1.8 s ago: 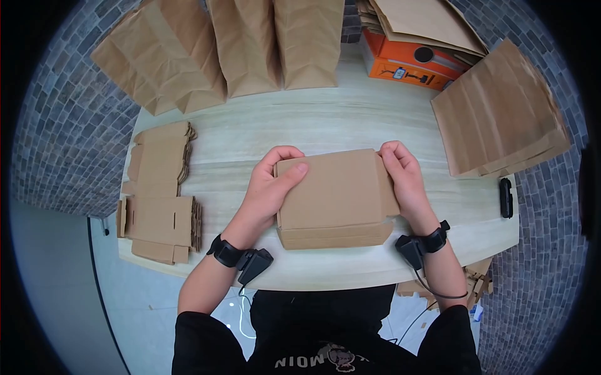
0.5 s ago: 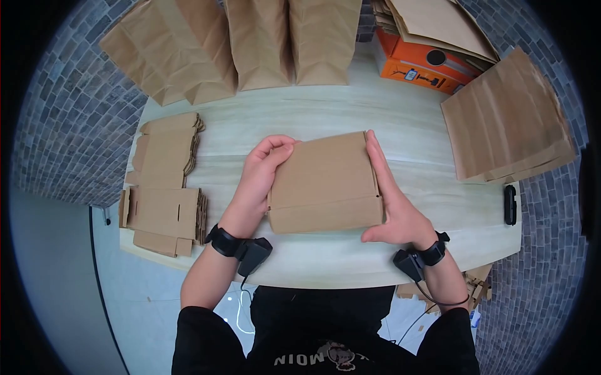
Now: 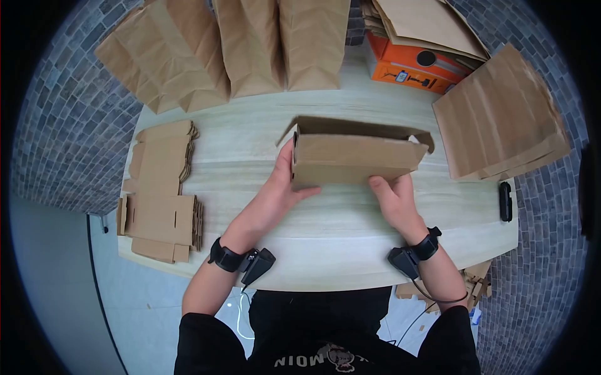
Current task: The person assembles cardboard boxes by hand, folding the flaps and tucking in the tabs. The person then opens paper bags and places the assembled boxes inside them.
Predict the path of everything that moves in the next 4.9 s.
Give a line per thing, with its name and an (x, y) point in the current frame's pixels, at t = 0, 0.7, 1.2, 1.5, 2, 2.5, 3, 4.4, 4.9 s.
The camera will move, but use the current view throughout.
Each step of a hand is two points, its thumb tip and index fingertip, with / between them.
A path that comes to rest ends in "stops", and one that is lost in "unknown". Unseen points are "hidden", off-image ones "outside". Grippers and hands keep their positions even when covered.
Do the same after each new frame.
small brown cardboard box: (355, 154) (349, 161) (349, 159) (350, 159) (347, 160) (346, 163) (344, 164) (426, 109) (426, 109)
left hand: (284, 152)/(307, 140) (314, 175)/(303, 133) (310, 165)/(285, 121) (310, 167)/(291, 121) (301, 160)/(302, 130) (297, 166)/(303, 133) (296, 168)/(309, 147) (304, 183)/(311, 175) (122, 200)/(120, 196)
right hand: (368, 178)/(368, 160) (383, 165)/(376, 136) (398, 158)/(390, 132) (391, 161)/(397, 126) (395, 157)/(393, 124) (398, 166)/(379, 135) (399, 160)/(382, 143) (409, 149)/(403, 140) (395, 152)/(386, 152)

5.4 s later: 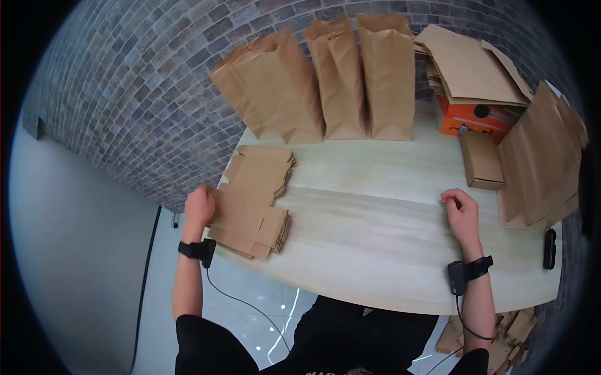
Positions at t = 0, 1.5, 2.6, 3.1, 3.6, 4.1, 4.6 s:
small brown cardboard box: (249, 200) (410, 199) (409, 221) (410, 220) (408, 231) stops
left hand: (207, 194)/(207, 188) (370, 181)/(379, 176) (386, 208)/(382, 187) (365, 182)/(379, 175) (370, 185)/(376, 178) (383, 202)/(383, 185) (381, 199)/(382, 177)
right hand: (451, 200)/(444, 197) (441, 215)/(433, 184) (437, 202)/(434, 186) (446, 199)/(440, 189) (435, 207)/(428, 195) (440, 209)/(428, 190) (440, 198)/(429, 196)

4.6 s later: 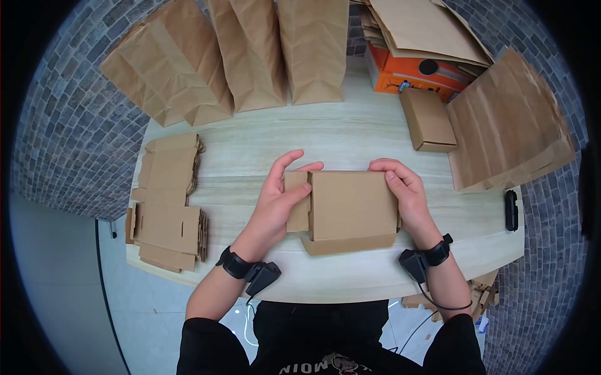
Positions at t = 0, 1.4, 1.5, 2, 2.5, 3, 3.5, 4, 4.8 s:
small brown cardboard box: (351, 209) (335, 201) (335, 198) (355, 177) (356, 173) (355, 175) (357, 173) (354, 174) (342, 172)
left hand: (308, 184)/(306, 154) (293, 176)/(300, 153) (295, 176)/(304, 155) (285, 174)/(310, 150) (308, 180)/(303, 145) (308, 184)/(297, 138) (311, 183)/(301, 139) (311, 186)/(309, 147) (297, 169)/(293, 140)
right hand: (386, 172)/(371, 171) (392, 273)/(381, 150) (378, 267)/(381, 150) (391, 178)/(388, 152) (400, 174)/(407, 142) (400, 178)/(409, 138) (401, 177)/(405, 137) (403, 169)/(393, 137) (383, 181)/(381, 148)

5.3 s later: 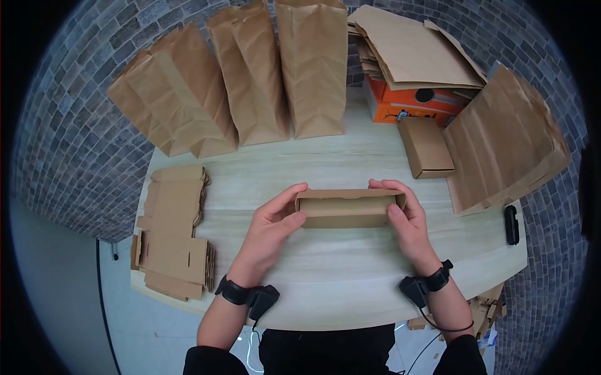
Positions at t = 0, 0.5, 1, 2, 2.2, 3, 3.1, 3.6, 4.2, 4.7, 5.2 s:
left hand: (304, 216)/(306, 186) (303, 224)/(302, 196) (305, 219)/(307, 192) (316, 234)/(314, 207) (322, 236)/(321, 197) (323, 237)/(319, 195) (319, 233)/(310, 191) (318, 226)/(317, 194) (316, 228)/(316, 194) (313, 227)/(317, 201) (312, 231)/(316, 208)
right hand: (390, 206)/(382, 182) (392, 205)/(381, 182) (403, 203)/(385, 172) (393, 209)/(388, 172) (382, 212)/(386, 174) (389, 210)/(391, 176) (391, 207)/(389, 178) (398, 209)/(399, 176) (402, 208)/(395, 173) (404, 206)/(387, 180) (401, 209)/(382, 194)

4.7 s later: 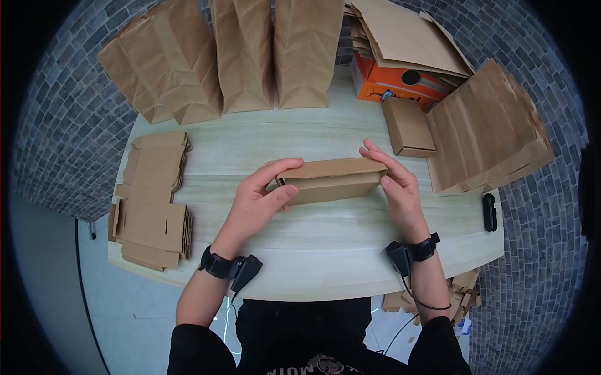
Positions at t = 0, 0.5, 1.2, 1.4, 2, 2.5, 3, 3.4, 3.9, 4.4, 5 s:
small brown cardboard box: (332, 180) (333, 179) (335, 184) (333, 184) (337, 184) (327, 181) (337, 180) (336, 193) (416, 126) stops
left hand: (296, 187)/(300, 162) (294, 192)/(299, 169) (289, 182)/(304, 166) (289, 181)/(303, 170) (303, 192)/(306, 157) (294, 179)/(292, 153) (278, 187)/(291, 164) (290, 187)/(298, 156) (292, 181)/(291, 160) (341, 128)/(342, 117) (400, 61)/(390, 43)
right hand: (386, 172)/(371, 147) (383, 175)/(365, 160) (381, 172)/(363, 156) (377, 174)/(360, 157) (379, 174)/(361, 144) (406, 172)/(371, 140) (396, 154)/(367, 151) (378, 171)/(363, 165) (448, 150)/(438, 145) (377, 170)/(376, 157) (385, 162)/(382, 153)

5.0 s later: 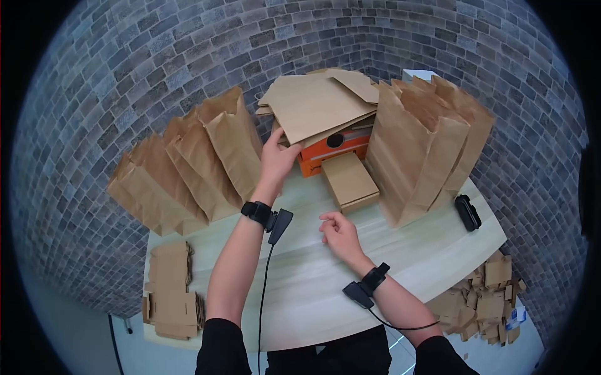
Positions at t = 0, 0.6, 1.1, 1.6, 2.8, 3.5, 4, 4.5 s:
brown paper bag: (319, 103) (251, 34) (48, 221) (152, 332) (161, 374) (174, 372) (219, 341) (248, 317)
left hand: (300, 144)/(291, 131) (173, 1)/outside unknown
right hand: (325, 226)/(321, 219) (325, 227)/(320, 224) (325, 230)/(318, 230) (279, 254)/(255, 223) (240, 372)/(184, 325) outside (240, 351)/(290, 325) (257, 247)/(302, 266)

